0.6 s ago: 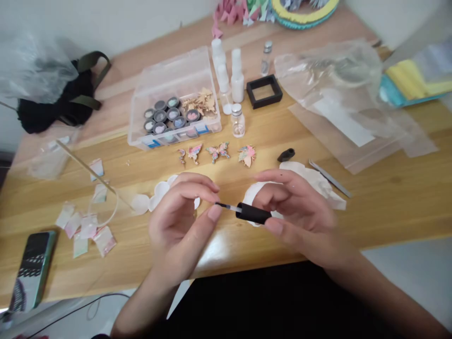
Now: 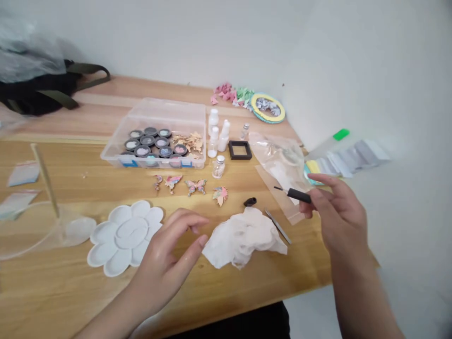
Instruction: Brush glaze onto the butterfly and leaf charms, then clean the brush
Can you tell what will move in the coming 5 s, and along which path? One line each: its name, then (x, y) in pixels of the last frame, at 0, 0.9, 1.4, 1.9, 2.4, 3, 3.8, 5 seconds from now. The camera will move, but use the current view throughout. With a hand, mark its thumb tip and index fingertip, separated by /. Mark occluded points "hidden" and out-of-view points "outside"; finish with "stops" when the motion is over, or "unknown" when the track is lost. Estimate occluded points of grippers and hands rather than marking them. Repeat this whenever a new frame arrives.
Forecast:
black brush cap: (297, 195) (263, 197) (258, 196) (256, 198) (257, 198) (259, 197) (261, 198) (283, 182)
left hand: (202, 236)/(210, 225) (202, 239)/(211, 233) (203, 236)/(211, 230) (203, 236)/(211, 230) (203, 236)/(211, 230) (210, 244)/(219, 236) (210, 243)/(219, 239) unknown
right hand: (309, 188)/(307, 179) (263, 187)/(262, 181) (257, 187)/(255, 181) (255, 189)/(254, 184) (261, 188)/(259, 180) (251, 209)/(247, 184) (245, 192)/(236, 197) (287, 167)/(262, 180)

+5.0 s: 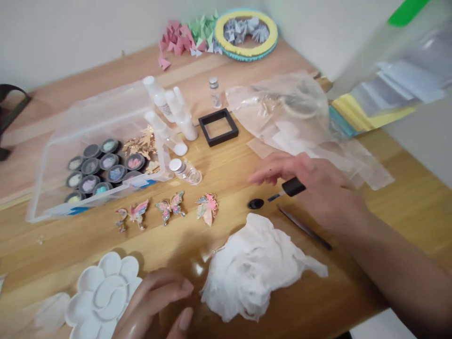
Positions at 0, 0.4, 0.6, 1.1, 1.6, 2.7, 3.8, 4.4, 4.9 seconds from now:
black brush cap: (291, 187) (295, 176) (302, 177) (345, 189) hidden hidden hidden hidden hidden
right hand: (293, 153)/(250, 186) (291, 135)/(267, 182) (296, 131)/(272, 185) (314, 117)/(304, 209) unknown

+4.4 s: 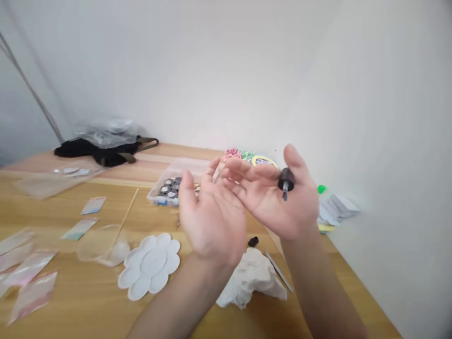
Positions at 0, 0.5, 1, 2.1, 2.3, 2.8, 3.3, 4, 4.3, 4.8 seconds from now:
black brush cap: (286, 181) (311, 180) (313, 189) (267, 232) (264, 233) (205, 274) (204, 275) (202, 280) (204, 275) (208, 275)
left hand: (185, 166)/(218, 164) (186, 167)/(218, 158) (183, 168)/(219, 163) (221, 236)/(235, 248) (216, 230)/(234, 242) (198, 229)/(220, 235) (197, 228)/(219, 234) (198, 228)/(215, 236) stops
right hand: (304, 138)/(265, 169) (327, 140)/(299, 165) (325, 147)/(303, 178) (263, 222)/(251, 227) (270, 223)/(250, 224) (210, 270)/(189, 249) (209, 271)/(192, 248) (213, 288)/(187, 256) (215, 279)/(190, 251) (219, 282)/(192, 253)

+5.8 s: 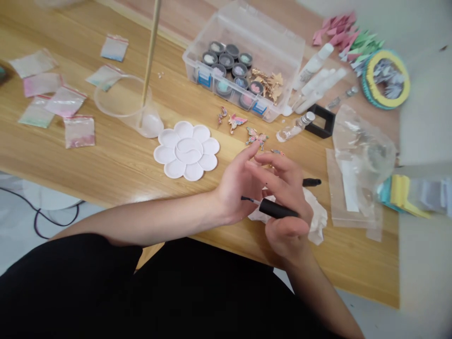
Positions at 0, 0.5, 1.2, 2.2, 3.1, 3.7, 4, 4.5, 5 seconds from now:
black brush cap: (276, 209) (342, 197) (347, 184) (359, 185) (395, 190) (345, 184) (342, 183) (340, 183) (338, 182)
left hand: (255, 141)/(283, 161) (257, 145)/(285, 164) (284, 172)/(294, 181) (284, 169)/(291, 178) (273, 160)/(282, 175) (288, 164)/(302, 177) (289, 168)/(305, 182) (286, 168)/(304, 184) (287, 169)/(305, 185)
right hand: (297, 232)/(245, 167) (409, 209)/(310, 155) (374, 170)/(325, 171) (393, 174)/(336, 171) (404, 177)/(383, 170) (361, 167)/(333, 165) (359, 167)/(332, 163) (348, 168)/(327, 162) (339, 165)/(322, 161)

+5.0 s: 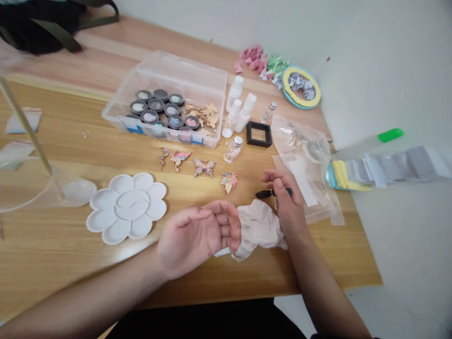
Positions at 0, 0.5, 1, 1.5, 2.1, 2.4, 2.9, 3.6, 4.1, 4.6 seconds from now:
black brush cap: (280, 192) (274, 194) (277, 192) (277, 193) (276, 193) (276, 191) (274, 191) (272, 189) (305, 191) hidden
small black glaze bottle: (263, 194) (263, 194) (263, 194) (263, 194) (263, 194) (263, 194) (263, 194) (263, 193) (275, 203) (266, 219)
left hand: (211, 211)/(235, 219) (213, 213)/(237, 219) (213, 211)/(232, 214) (209, 203)/(227, 205) (205, 202)/(223, 201) (210, 203)/(227, 205) (209, 205)/(227, 205) (212, 207)/(229, 207) (259, 241)/(259, 223) (313, 258)/(316, 247)
right hand: (274, 177)/(264, 174) (256, 185)/(257, 177) (262, 184)/(262, 178) (272, 186)/(271, 172) (271, 196)/(266, 184) (272, 191)/(264, 185) (270, 192)/(262, 185) (263, 198)/(259, 187) (277, 214)/(273, 205) (284, 260)/(264, 231)

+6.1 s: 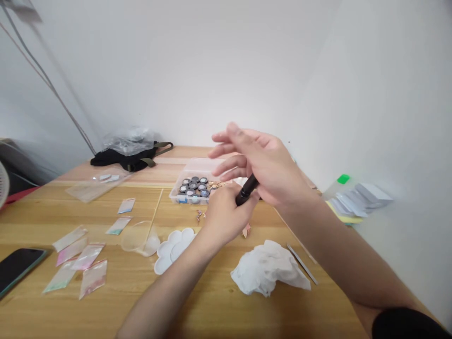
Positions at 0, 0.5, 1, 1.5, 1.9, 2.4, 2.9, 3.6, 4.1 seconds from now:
black brush cap: (250, 185) (244, 174) (247, 176) (253, 182) (255, 184) (249, 188) (254, 192) (246, 188) (257, 186)
small black glaze bottle: (241, 198) (236, 192) (238, 192) (244, 199) (249, 202) (243, 198) (241, 204) (237, 197) (241, 200)
left hand: (257, 195)/(249, 209) (257, 190)/(256, 205) (256, 189)/(253, 202) (271, 205)/(268, 218) (278, 220)/(270, 255) (261, 207)/(261, 216) (259, 216)/(258, 228) (243, 199)/(247, 205) (253, 205)/(256, 212)
right hand: (227, 115)/(215, 143) (301, 90)/(232, 107) (313, 107)/(251, 113) (311, 106)/(235, 110) (242, 184)/(214, 132) (229, 154)/(225, 140) (254, 179)/(231, 130) (237, 163)/(214, 182) (238, 175)/(214, 177)

